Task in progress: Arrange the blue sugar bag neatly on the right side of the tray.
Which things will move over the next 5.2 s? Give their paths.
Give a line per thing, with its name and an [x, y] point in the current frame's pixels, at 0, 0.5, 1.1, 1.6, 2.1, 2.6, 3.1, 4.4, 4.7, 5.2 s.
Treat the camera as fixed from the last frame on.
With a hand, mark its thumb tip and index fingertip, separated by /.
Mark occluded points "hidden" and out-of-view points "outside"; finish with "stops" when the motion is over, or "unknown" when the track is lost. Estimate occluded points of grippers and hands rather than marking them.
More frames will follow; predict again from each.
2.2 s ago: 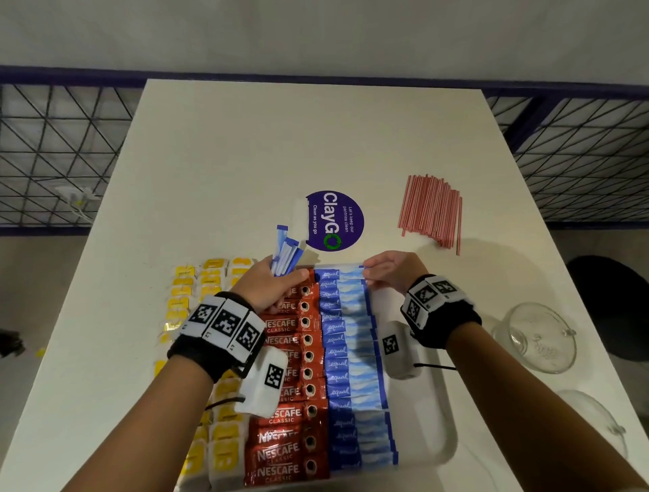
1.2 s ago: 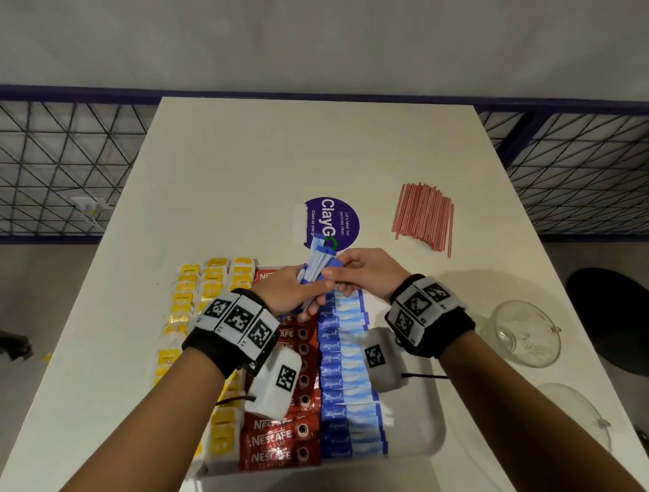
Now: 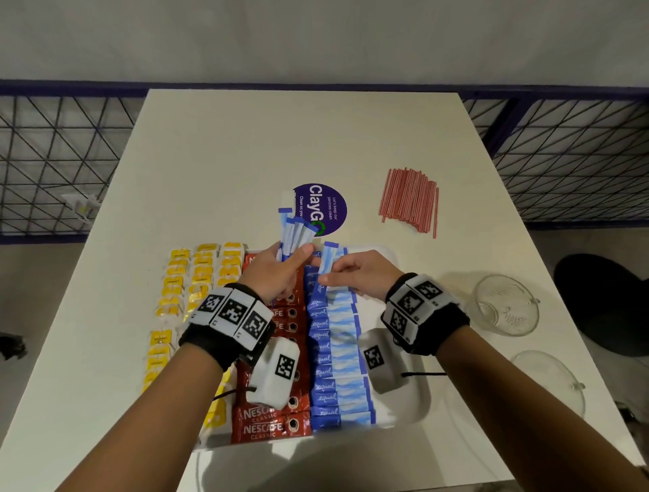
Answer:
bunch of blue sugar sachets: [295, 235] [297, 240] [283, 232] [286, 239] [283, 237] [292, 237] [312, 242] [278, 246] [277, 244] [284, 244]
left hand: [309, 242]/[313, 248] [310, 253]/[303, 259] [294, 240]/[286, 253] [295, 246]/[288, 256] [294, 243]/[289, 250] [302, 249]/[299, 250] [325, 251]/[327, 259] [285, 254]/[287, 262] [284, 252]/[288, 261] [289, 251]/[291, 257]
right hand: [316, 276]/[332, 282] [337, 243]/[336, 245] [344, 256]/[343, 257] [344, 260]/[348, 259] [345, 261]/[351, 258] [342, 254]/[353, 257] [325, 252]/[328, 248] [356, 275]/[362, 269] [346, 274]/[356, 270] [342, 271]/[354, 273]

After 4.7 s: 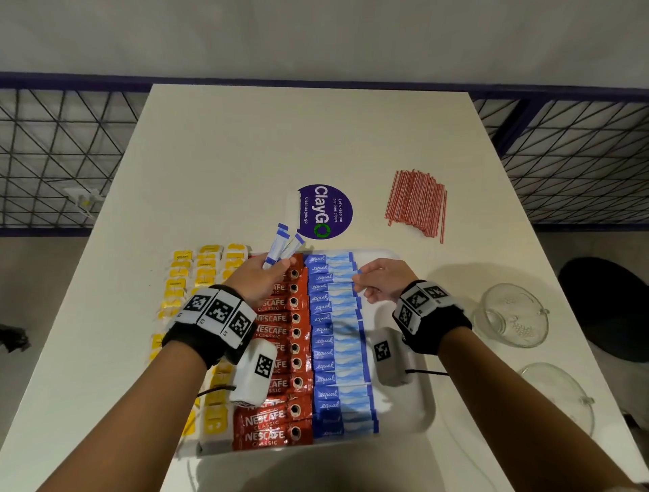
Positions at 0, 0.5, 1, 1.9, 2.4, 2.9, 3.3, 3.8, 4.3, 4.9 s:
bunch of blue sugar sachets: [281, 248] [288, 248] [315, 262] [300, 265] [294, 258] [293, 258] [295, 259] [293, 260] [315, 263] [318, 283]
blue sugar sachet: hidden hidden [333, 267] [335, 289] [334, 287] [334, 287] [333, 286] [333, 286] hidden hidden
blue sugar sachet: hidden hidden hidden hidden hidden hidden hidden hidden [337, 270] [351, 291]
left hand: [289, 256]/[292, 265] [293, 255]/[295, 261] [327, 273]/[315, 289] [308, 280]/[307, 281] [300, 264]/[302, 273] [302, 266]/[295, 265] [303, 267]/[294, 265] [302, 269]/[293, 272] [319, 268]/[315, 287] [322, 286]/[331, 302]
right hand: [351, 279]/[361, 276] [347, 275]/[359, 278] [336, 265]/[335, 259] [355, 291]/[353, 288] [359, 293]/[359, 288] [361, 289]/[359, 285] [353, 283]/[361, 280] [350, 281]/[363, 281] [354, 261]/[358, 262] [369, 290]/[371, 286]

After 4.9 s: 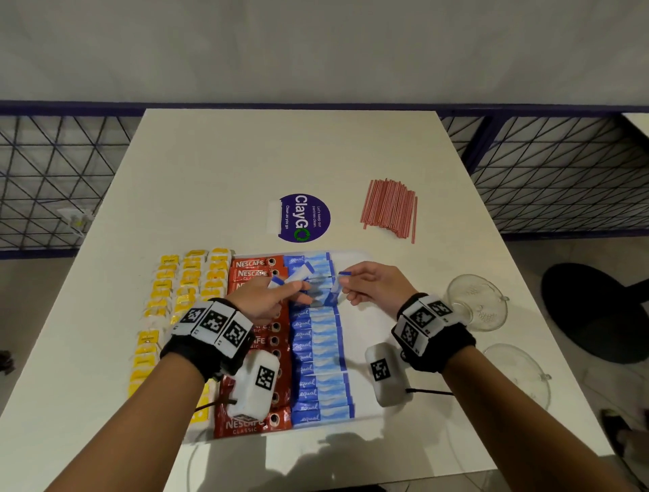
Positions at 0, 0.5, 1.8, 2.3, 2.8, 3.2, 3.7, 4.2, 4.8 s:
bunch of blue sugar sachets: [294, 277] [280, 276] [282, 262] [296, 285] [275, 280] [276, 288] [276, 282] hidden hidden
blue sugar sachet: hidden hidden hidden [312, 283] [314, 289] [319, 302] [315, 301] [316, 301] hidden
left hand: [298, 279]/[307, 295] [295, 286]/[272, 298] [287, 270]/[280, 277] [310, 287]/[305, 301] [296, 275]/[301, 288] [300, 298]/[303, 296] [292, 295]/[290, 291] [302, 301]/[297, 295] [311, 298]/[317, 302]
right hand: [341, 282]/[343, 277] [336, 291]/[339, 294] [338, 280]/[339, 284] [321, 276]/[320, 278] [335, 287]/[336, 289] [340, 302]/[338, 296] [336, 301]/[336, 300] [331, 300]/[339, 297] [305, 281]/[304, 271]

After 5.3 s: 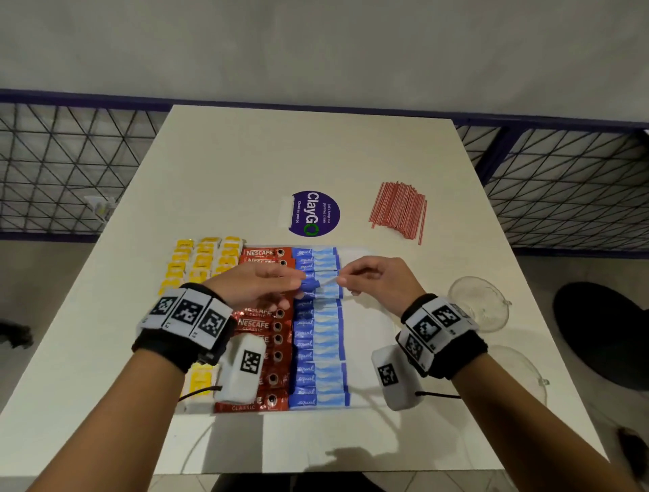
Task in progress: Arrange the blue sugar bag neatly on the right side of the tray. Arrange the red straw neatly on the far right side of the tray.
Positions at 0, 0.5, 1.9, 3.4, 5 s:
blue sugar sachet: [320, 283] [327, 305] [318, 301] hidden hidden
large bunch of red straws: [402, 209] [402, 209] [402, 209] [406, 194] [311, 184]
left hand: [297, 284]/[308, 278] [305, 304]/[309, 299] [308, 293]/[303, 286] [318, 206]/[318, 210] [333, 182]/[324, 174]
right hand: [339, 280]/[339, 275] [349, 308]/[349, 298] [335, 301]/[343, 298] [398, 232]/[407, 227] [311, 207]/[311, 198]

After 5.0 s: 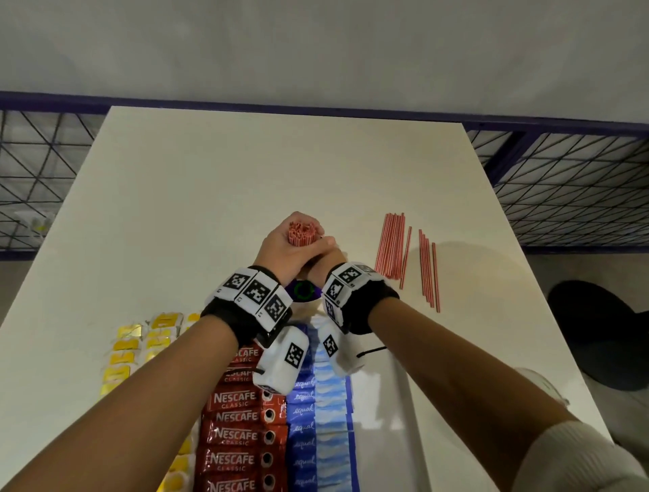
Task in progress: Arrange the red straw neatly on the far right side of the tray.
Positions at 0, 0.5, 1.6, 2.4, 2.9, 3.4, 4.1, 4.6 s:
large bunch of red straws: [302, 235] [298, 237] [393, 387] [374, 399] [382, 410] [380, 419] stops
small bunch of red straws: [392, 246] [392, 246] [392, 246] [392, 246] [392, 246] [392, 246] [368, 222] [344, 240]
left hand: [333, 240]/[322, 233] [328, 238]/[317, 237] [423, 386]/[412, 406] [376, 401]/[362, 412] [381, 415]/[365, 403] [363, 295]/[352, 297] [308, 226]/[314, 252] [320, 238]/[320, 261]
right hand: [303, 263]/[300, 246] [290, 273]/[293, 261] [390, 443]/[392, 451] [369, 460]/[383, 442] [394, 430]/[426, 460] [452, 318]/[444, 291] [367, 255]/[375, 241] [362, 259]/[366, 250]

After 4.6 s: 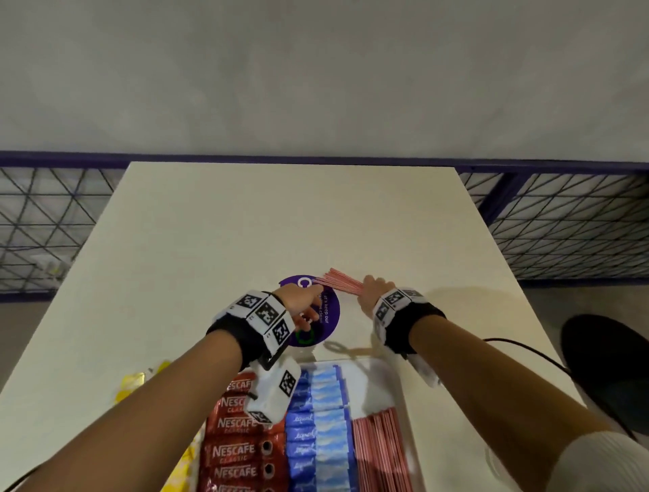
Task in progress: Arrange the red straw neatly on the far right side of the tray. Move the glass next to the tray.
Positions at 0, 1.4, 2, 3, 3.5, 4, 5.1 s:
small bunch of red straws: [344, 283] [332, 277] [310, 263] [389, 432] [399, 464] [400, 476] [400, 476]
left hand: [320, 283]/[320, 304] [368, 273]/[343, 286] [337, 245]/[319, 274] [402, 433]/[359, 385] [391, 462]/[373, 403] [380, 450]/[364, 408] outside
right hand: [361, 302]/[365, 292] [327, 317]/[331, 311] [320, 305]/[328, 310] [393, 487]/[408, 469] [395, 491]/outside [416, 465]/outside outside/[427, 473]

